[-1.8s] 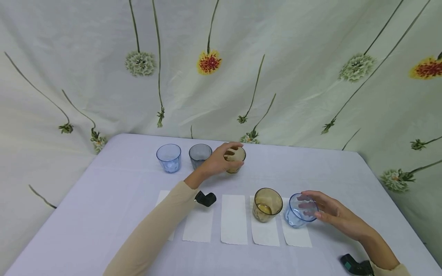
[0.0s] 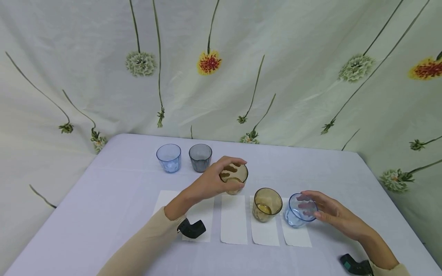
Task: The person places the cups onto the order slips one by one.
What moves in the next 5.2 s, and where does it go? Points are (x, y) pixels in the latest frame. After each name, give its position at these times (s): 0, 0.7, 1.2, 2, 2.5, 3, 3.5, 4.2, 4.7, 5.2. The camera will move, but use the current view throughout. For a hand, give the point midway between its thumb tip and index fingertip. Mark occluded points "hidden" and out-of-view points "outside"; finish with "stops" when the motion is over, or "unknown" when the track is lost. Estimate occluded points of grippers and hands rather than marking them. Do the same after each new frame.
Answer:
amber glass cup: (233, 178) (233, 191) (236, 198) (237, 199) (237, 201) stops
left hand: (236, 174) (236, 189) (239, 195) (240, 197) (240, 197) (240, 198) (240, 200) stops

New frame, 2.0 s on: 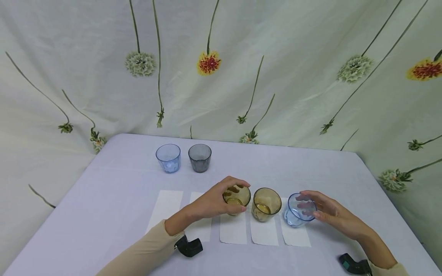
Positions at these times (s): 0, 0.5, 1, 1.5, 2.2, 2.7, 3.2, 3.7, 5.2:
left hand: (239, 197) (239, 197) (239, 198) (239, 200) (238, 201) (237, 202) (238, 202) (233, 190) (202, 150)

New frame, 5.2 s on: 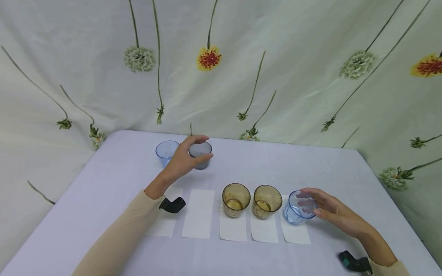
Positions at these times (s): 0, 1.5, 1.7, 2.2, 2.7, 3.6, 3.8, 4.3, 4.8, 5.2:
gray glass cup: (200, 155) (200, 155) (201, 155) (201, 155) (201, 156) (202, 156) (203, 156) (203, 158) (200, 165) (200, 173)
left hand: (202, 147) (202, 147) (202, 147) (201, 148) (200, 148) (202, 149) (202, 149) (202, 152) (200, 158) (201, 166)

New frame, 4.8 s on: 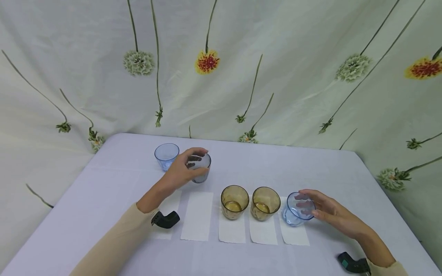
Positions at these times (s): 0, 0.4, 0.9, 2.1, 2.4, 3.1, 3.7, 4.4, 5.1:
gray glass cup: (199, 167) (199, 175) (198, 185) (199, 196) stops
left hand: (199, 161) (200, 168) (200, 179) (201, 192) (202, 193) (202, 195) (203, 196) (203, 196) (200, 187)

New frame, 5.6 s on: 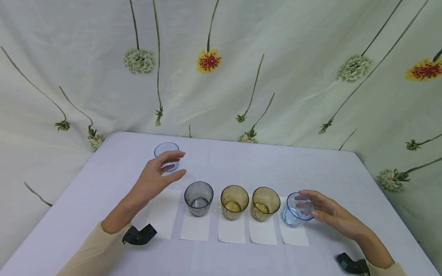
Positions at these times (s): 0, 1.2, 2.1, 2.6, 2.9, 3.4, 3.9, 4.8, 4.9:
left hand: (177, 163) (153, 151) (160, 148) (163, 148) (165, 149) (166, 149) (166, 149) (166, 151) (165, 152)

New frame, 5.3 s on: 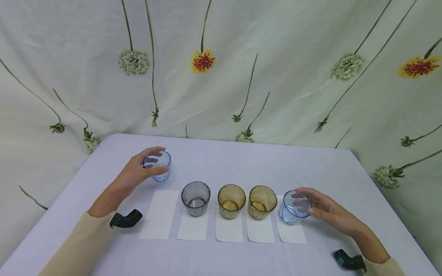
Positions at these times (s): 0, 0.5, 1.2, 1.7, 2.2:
blue glass cup: (158, 166) (157, 177) (159, 193) (158, 197) hidden
left hand: (158, 159) (159, 172) (162, 192) (161, 195) unknown

